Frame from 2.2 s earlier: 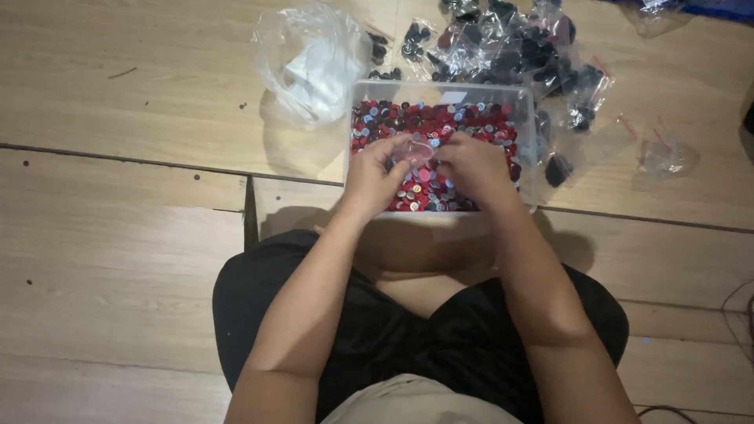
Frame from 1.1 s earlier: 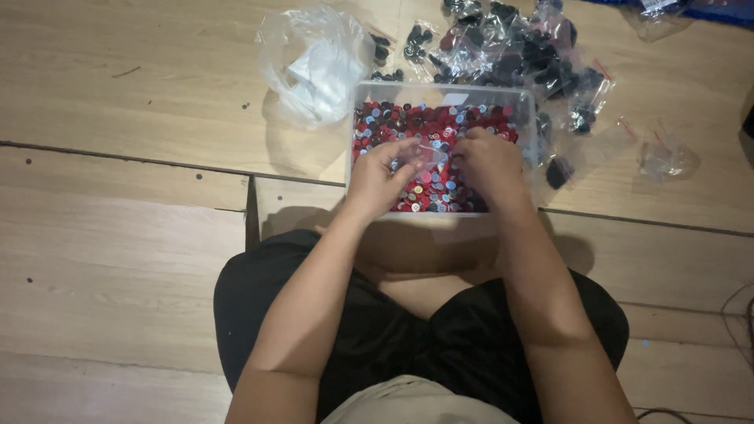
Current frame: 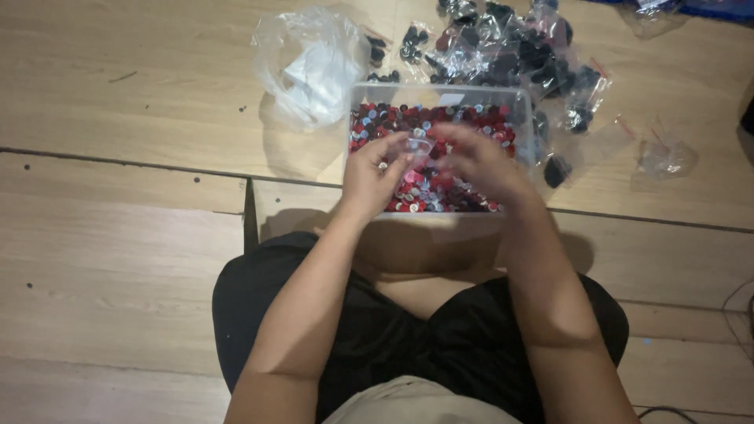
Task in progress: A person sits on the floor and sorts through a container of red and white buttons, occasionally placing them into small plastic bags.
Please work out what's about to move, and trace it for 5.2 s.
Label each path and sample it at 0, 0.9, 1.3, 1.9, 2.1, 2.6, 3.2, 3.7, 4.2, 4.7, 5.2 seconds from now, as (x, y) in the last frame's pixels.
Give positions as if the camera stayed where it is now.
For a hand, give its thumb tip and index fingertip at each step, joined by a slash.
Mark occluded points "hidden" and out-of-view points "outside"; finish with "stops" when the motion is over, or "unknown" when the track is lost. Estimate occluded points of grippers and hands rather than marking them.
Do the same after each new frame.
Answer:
small clear zip bag with buttons: (416, 151) (417, 151) (418, 151) (420, 151) (420, 154) (419, 156) (419, 164) (410, 148) (410, 146) (415, 151) (424, 164)
left hand: (408, 158)/(409, 135) (409, 160)/(408, 138) (408, 159)/(411, 137) (410, 162)/(412, 149) (409, 165)/(412, 150) (409, 166)/(411, 144) (419, 174)/(420, 146) (406, 159)/(404, 134) (406, 159)/(403, 134) (412, 162)/(409, 138) (421, 177)/(423, 149)
right hand: (439, 167)/(431, 134) (457, 179)/(454, 173) (430, 178)/(427, 173) (442, 162)/(444, 164) (442, 161)/(441, 162) (440, 170)/(441, 168) (426, 158)/(417, 158) (481, 133)/(470, 129) (468, 183)/(458, 173) (453, 159)/(448, 158) (444, 159)/(437, 150)

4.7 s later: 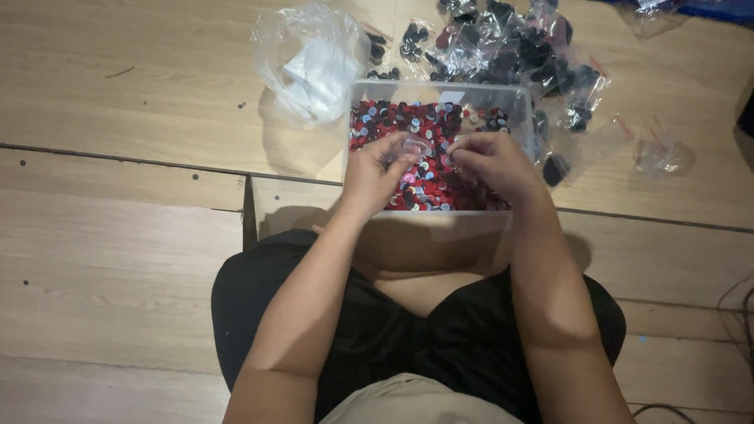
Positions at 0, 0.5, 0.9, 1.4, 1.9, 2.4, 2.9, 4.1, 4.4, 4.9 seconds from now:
small clear zip bag with buttons: (415, 148) (424, 161) (419, 150) (413, 146) (423, 155) (418, 152) (426, 162) (417, 148) (427, 158) (413, 145)
left hand: (412, 159)/(409, 136) (421, 174)/(423, 147) (413, 162)/(412, 139) (410, 156)/(406, 134) (414, 165)/(416, 141) (412, 164)/(412, 139) (419, 172)/(421, 147) (411, 156)/(410, 137) (416, 169)/(419, 144) (408, 156)/(406, 134)
right hand: (453, 157)/(448, 156) (445, 156)/(437, 148) (448, 146)/(444, 150) (436, 163)/(437, 162) (443, 146)/(440, 140) (451, 163)/(451, 166) (439, 153)/(441, 154) (466, 147)/(464, 129) (441, 145)/(435, 148) (465, 135)/(456, 131)

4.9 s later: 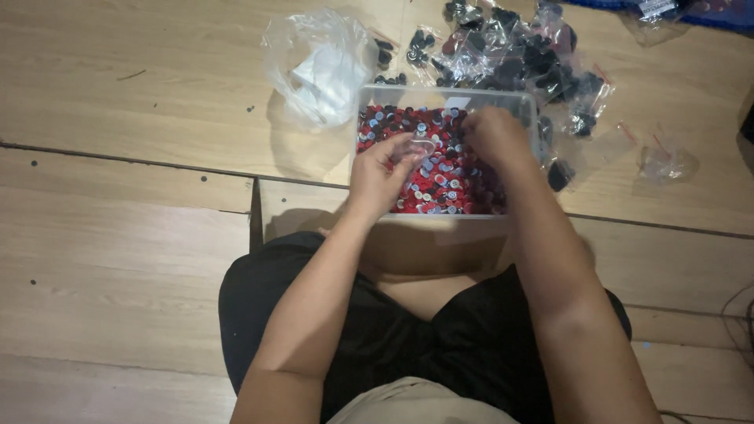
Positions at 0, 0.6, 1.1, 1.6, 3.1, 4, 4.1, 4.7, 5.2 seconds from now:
small clear zip bag with buttons: (421, 148) (431, 159) (432, 158) (429, 156) (428, 168) (432, 160) (430, 157) (412, 143) (415, 146)
left hand: (415, 160)/(414, 137) (423, 169)/(425, 146) (421, 169)/(425, 145) (422, 168)/(423, 143) (429, 176)/(433, 153) (424, 170)/(425, 147) (421, 168)/(421, 145) (408, 153)/(404, 132) (410, 154)/(404, 134)
right hand: (471, 140)/(462, 136) (463, 144)/(463, 137) (446, 150)/(455, 132) (473, 145)/(462, 146) (442, 156)/(424, 145) (445, 145)/(436, 139) (454, 141)/(447, 134) (433, 165)/(427, 160) (448, 152)/(446, 158)

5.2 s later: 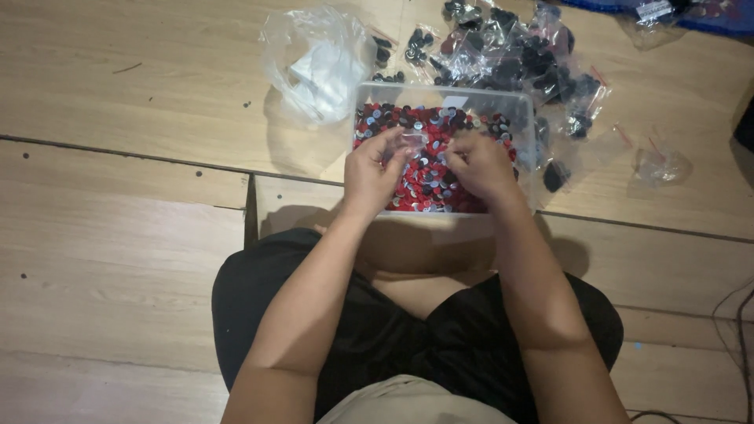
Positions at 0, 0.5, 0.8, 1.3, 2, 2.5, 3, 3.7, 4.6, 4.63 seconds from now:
small clear zip bag with buttons: (413, 144) (414, 145) (418, 153) (425, 156) (421, 153) stops
left hand: (408, 152)/(402, 132) (409, 155)/(407, 137) (412, 162)/(411, 143) stops
right hand: (446, 151)/(444, 157) (430, 164)/(430, 163) (448, 142)/(443, 145) (443, 140)/(438, 138) (449, 155)/(449, 155) (446, 161)/(444, 156) (444, 137)/(439, 135) (450, 158)/(443, 155) (454, 140)/(452, 147) (453, 141)/(452, 148)

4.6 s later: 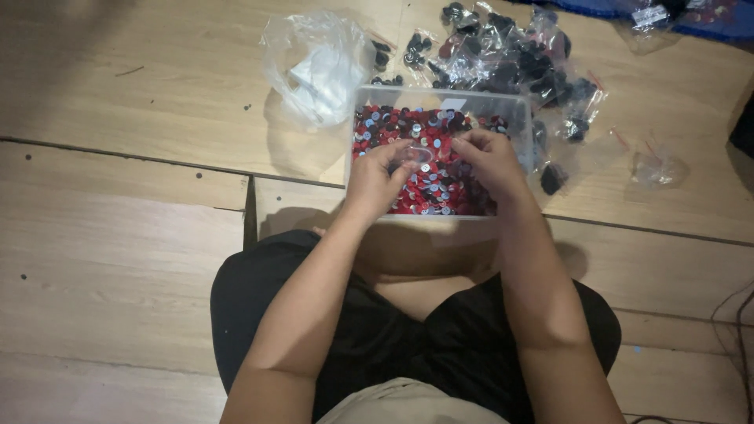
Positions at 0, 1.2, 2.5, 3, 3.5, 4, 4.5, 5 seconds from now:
small clear zip bag with buttons: (418, 155) (421, 159) (428, 167) (425, 170) (424, 172) (543, 100) (565, 100) (565, 100)
small empty clear zip bag: hidden hidden hidden hidden hidden hidden (559, 153) (467, 145)
left hand: (412, 166)/(411, 144) (416, 167)/(416, 144) (421, 166)/(424, 158) (419, 166)/(424, 161) (421, 170)/(426, 172) (425, 167)/(419, 135) (425, 171)/(424, 157) (430, 180)/(420, 159)
right hand: (451, 143)/(450, 150) (452, 150)/(449, 147) (434, 161)/(433, 150) (432, 167)/(432, 162) (426, 171)/(422, 167) (584, 97)/(578, 104) (555, 155)/(554, 151) (475, 157)/(473, 149)

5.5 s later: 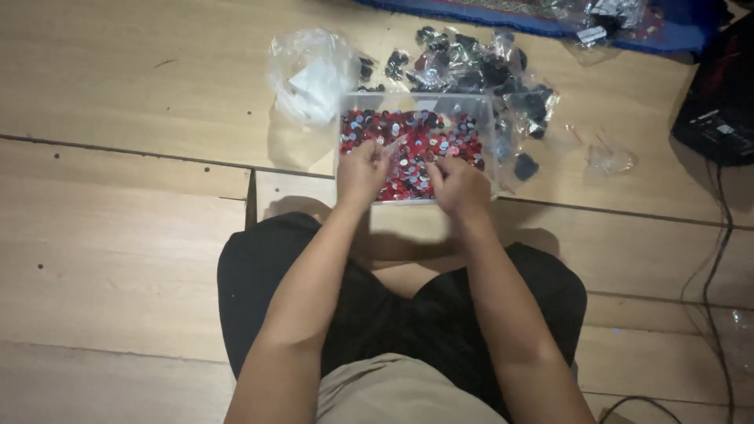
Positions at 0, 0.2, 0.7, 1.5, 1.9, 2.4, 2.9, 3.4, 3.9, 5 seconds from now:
clear plastic tub of buttons: (416, 150) (419, 150) (414, 155) (416, 149) (418, 149) (412, 137) stops
small empty clear zip bag: (392, 151) (389, 154) (383, 149) (367, 133) (361, 131) (371, 132) (386, 136) (388, 141) (393, 146) (384, 149)
left hand: (387, 156)/(384, 157) (381, 158)/(387, 144) (379, 148)/(384, 146) (378, 142)/(366, 145) (375, 139)/(362, 125) (386, 138)/(378, 123) (393, 144)/(395, 125) (390, 149)/(397, 132) (389, 151)/(398, 141) (392, 171)/(400, 130)
right hand: (426, 167)/(434, 166) (421, 183)/(432, 180) (414, 216)/(422, 210) (405, 204)/(414, 204) (407, 206)/(414, 198) (471, 150)/(470, 145) (479, 139)/(471, 137) (393, 138)/(391, 133) (407, 129)/(401, 128) (377, 157)/(391, 156)

